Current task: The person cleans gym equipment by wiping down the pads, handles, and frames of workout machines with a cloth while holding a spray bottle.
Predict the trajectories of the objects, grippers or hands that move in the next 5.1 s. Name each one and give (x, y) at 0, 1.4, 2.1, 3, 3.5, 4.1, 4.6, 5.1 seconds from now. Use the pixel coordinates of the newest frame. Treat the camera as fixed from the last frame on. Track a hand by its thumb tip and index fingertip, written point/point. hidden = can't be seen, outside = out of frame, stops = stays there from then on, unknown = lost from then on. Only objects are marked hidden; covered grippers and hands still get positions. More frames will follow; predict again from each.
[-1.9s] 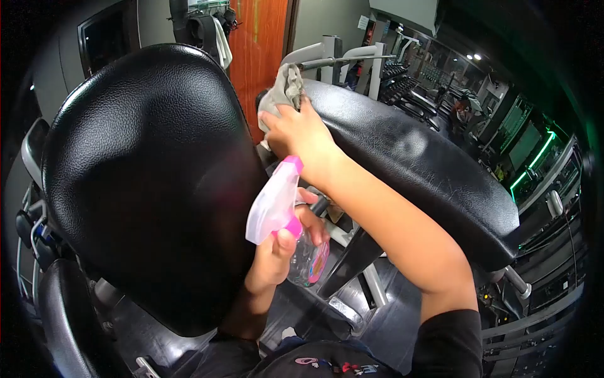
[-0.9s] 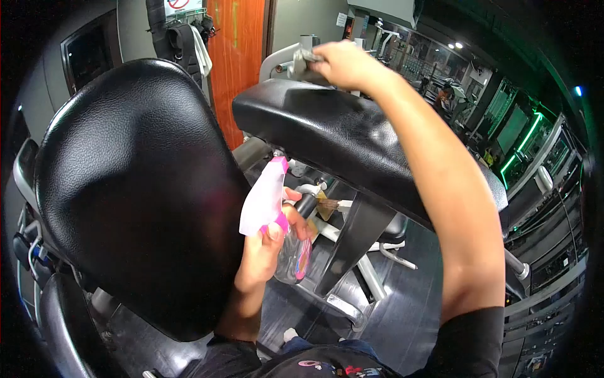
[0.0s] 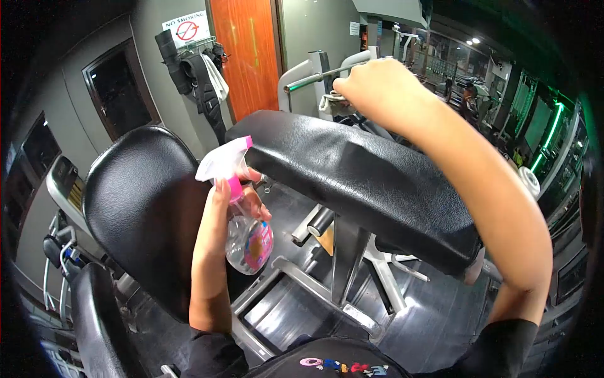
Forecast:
clear spray bottle with pink nozzle: (242, 210) (236, 213) (218, 211) (225, 226) (250, 226) (278, 221) (227, 214) (217, 212)
light gray cleaning cloth: (332, 98) (280, 124) (260, 143) (285, 130) (315, 132) (359, 101) (311, 150) (270, 150)
left hand: (213, 177)/(257, 178) (216, 182)/(259, 184) (186, 187)/(241, 181) (193, 218)/(249, 196) (244, 209)/(270, 178) (274, 189)/(301, 200) (193, 201)/(244, 183) (181, 199)/(239, 177)
right hand: (356, 96)/(356, 92) (294, 138)/(283, 121) (278, 180)/(278, 177) (296, 130)/(293, 127) (332, 133)/(333, 127) (358, 92)/(366, 93) (317, 177)/(316, 173) (286, 157)/(264, 146)

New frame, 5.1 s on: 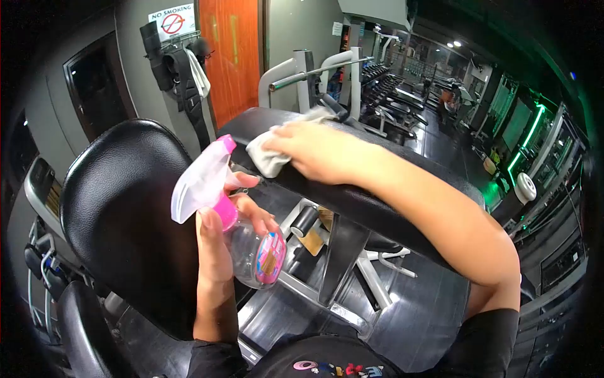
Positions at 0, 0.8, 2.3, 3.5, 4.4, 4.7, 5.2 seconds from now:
clear spray bottle with pink nozzle: (232, 222) (245, 232) (283, 252) (241, 244) (349, 261) (381, 269) (310, 263)
light gray cleaning cloth: (276, 149) (345, 134) (464, 198) (310, 156) (469, 245) (475, 254) (447, 215)
left hand: (192, 209)/(251, 180) (212, 216)/(260, 188) (261, 244)/(292, 213) (222, 249)/(244, 204) (340, 252)/(363, 241) (394, 265)/(391, 246) (291, 265)/(319, 225)
right hand: (292, 157)/(269, 145) (369, 137)/(341, 131) (485, 221)/(475, 186) (286, 200)/(284, 178) (446, 247)/(464, 248) (451, 253)/(473, 255) (445, 236)/(440, 212)

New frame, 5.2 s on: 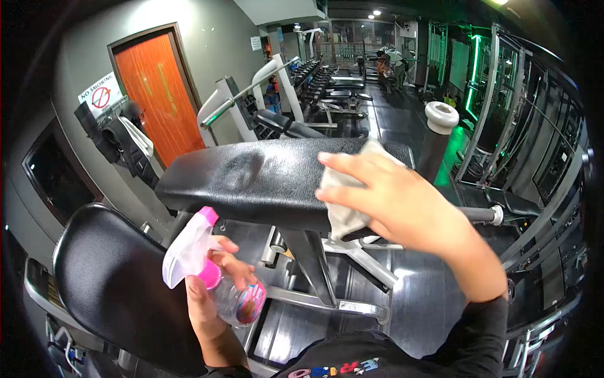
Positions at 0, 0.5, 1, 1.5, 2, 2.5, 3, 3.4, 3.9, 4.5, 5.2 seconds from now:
clear spray bottle with pink nozzle: (217, 279) (253, 284) (312, 321) (285, 320) (324, 320) (346, 332) (393, 289) (405, 281) (392, 304) (366, 342) (363, 343)
light gray cleaning cloth: (349, 189) (252, 186) (246, 200) (427, 225) (444, 123) (324, 142) (453, 181) (442, 253) (420, 287) (432, 218) (432, 170)
left hand: (183, 283)/(229, 244) (235, 292)/(270, 264) (303, 328)/(335, 309) (271, 330)/(298, 301) (316, 352)/(333, 286) (350, 363)/(337, 299) (411, 308)/(381, 259) (422, 290)/(400, 265) (407, 318)/(373, 282) (382, 356)/(351, 319) (370, 360)/(359, 324)
right hand: (359, 210)/(335, 190) (273, 180)/(269, 174) (263, 243)/(253, 230) (415, 238)/(407, 239) (437, 113)/(426, 95) (328, 153)/(311, 149) (463, 182)/(448, 181) (451, 239)/(444, 240) (423, 292)/(414, 283) (431, 237)/(422, 230) (431, 191)/(437, 169)

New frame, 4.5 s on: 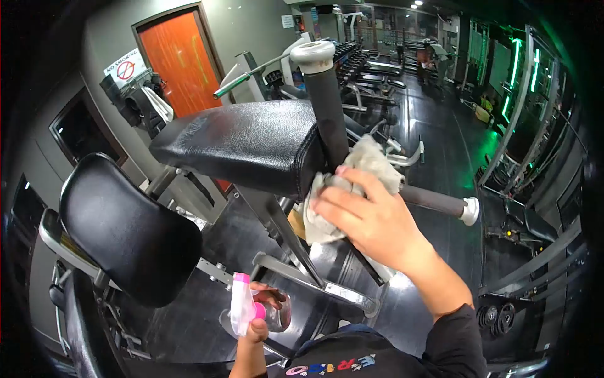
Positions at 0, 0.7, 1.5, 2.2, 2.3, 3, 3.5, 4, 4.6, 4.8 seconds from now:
clear spray bottle with pink nozzle: (259, 308) (269, 312) (269, 317) (331, 303) (339, 305) (376, 291) (403, 275) (386, 300) (369, 358) (359, 369)
light gray cleaning cloth: (349, 187) (324, 121) (388, 144) (379, 72) (365, 79) (396, 242) (419, 223) (406, 257) (377, 274) (393, 231)
left hand: (259, 328)/(260, 282) (263, 332)/(278, 294) (269, 333)/(285, 307) (344, 314)/(330, 286) (352, 316)/(335, 287) (393, 296)/(361, 275) (422, 278)/(391, 259) (399, 307)/(373, 282) (380, 369)/(359, 337) outside/(358, 351)
right hand: (346, 212)/(328, 198) (342, 152)/(314, 116) (391, 143)/(386, 124) (389, 76)/(369, 51) (371, 90)/(362, 60) (399, 243)/(390, 243) (420, 226)/(413, 218) (409, 260)/(401, 252) (383, 280)/(373, 268) (397, 243)/(392, 225)

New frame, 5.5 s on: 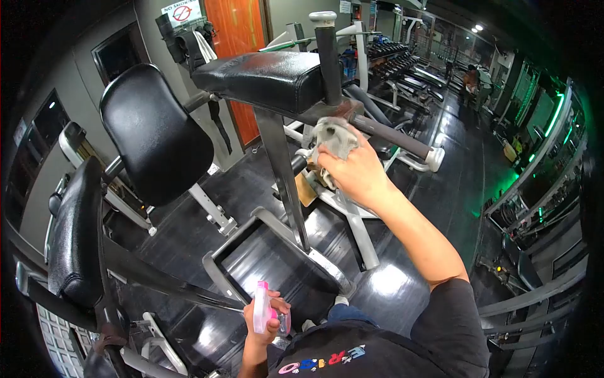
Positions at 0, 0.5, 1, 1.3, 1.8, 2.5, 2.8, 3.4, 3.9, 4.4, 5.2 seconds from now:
clear spray bottle with pink nozzle: (270, 312) (271, 315) (266, 317) (275, 315) (270, 305) (262, 322) (254, 325) (273, 289) (295, 260) (317, 272) (376, 241)
light gray cleaning cloth: (330, 139) (336, 114) (362, 180) (352, 164) (366, 189) (302, 76) (328, 118) (353, 276) (364, 254) (423, 112) (381, 228)
left hand: (276, 325)/(277, 295) (275, 327)/(280, 297) (269, 330)/(274, 302) (280, 328)/(285, 299) (271, 319)/(278, 292) (270, 334)/(270, 304) (262, 338)/(263, 307) (283, 303)/(287, 275) (297, 274)/(309, 245) (322, 284)/(323, 255) (392, 242)/(365, 230)
right hand: (332, 165)/(327, 159) (348, 145)/(344, 111) (365, 196)/(372, 179) (354, 161)/(358, 157) (368, 193)/(372, 183) (327, 97)/(314, 74) (353, 131)/(340, 115) (355, 275)/(346, 265) (366, 255)/(364, 244) (427, 116)/(423, 104) (381, 216)/(373, 215)

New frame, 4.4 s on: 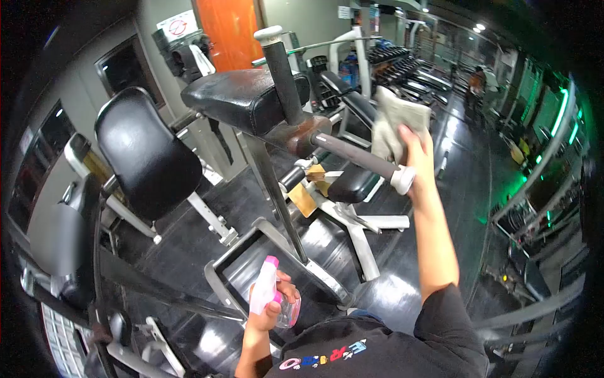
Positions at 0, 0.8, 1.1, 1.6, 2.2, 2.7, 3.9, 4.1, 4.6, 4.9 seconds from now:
clear spray bottle with pink nozzle: (275, 295) (340, 267) (359, 255) (328, 299) (321, 278) (304, 269) (283, 293) (289, 291) (303, 288) (314, 281)
light gray cleaning cloth: (396, 123) (368, 244) (364, 148) (351, 147) (316, 102) (285, 58) (298, 132) (298, 132) (301, 130) (323, 124)
left hand: (273, 308)/(287, 277) (353, 270)/(334, 253) (372, 257)/(360, 255) (338, 302)/(314, 281) (332, 284)/(316, 261) (310, 277)/(303, 252) (288, 304)/(288, 273) (292, 302)/(293, 272) (314, 298)/(305, 267) (326, 290)/(313, 260)
right hand: (400, 128)/(397, 113) (368, 233)/(360, 231) (369, 153)/(357, 142) (358, 152)/(349, 132) (333, 112)/(317, 102) (311, 72)/(287, 53) (308, 135)/(291, 126) (309, 136)/(293, 126) (313, 131)/(297, 119) (342, 128)/(322, 113)

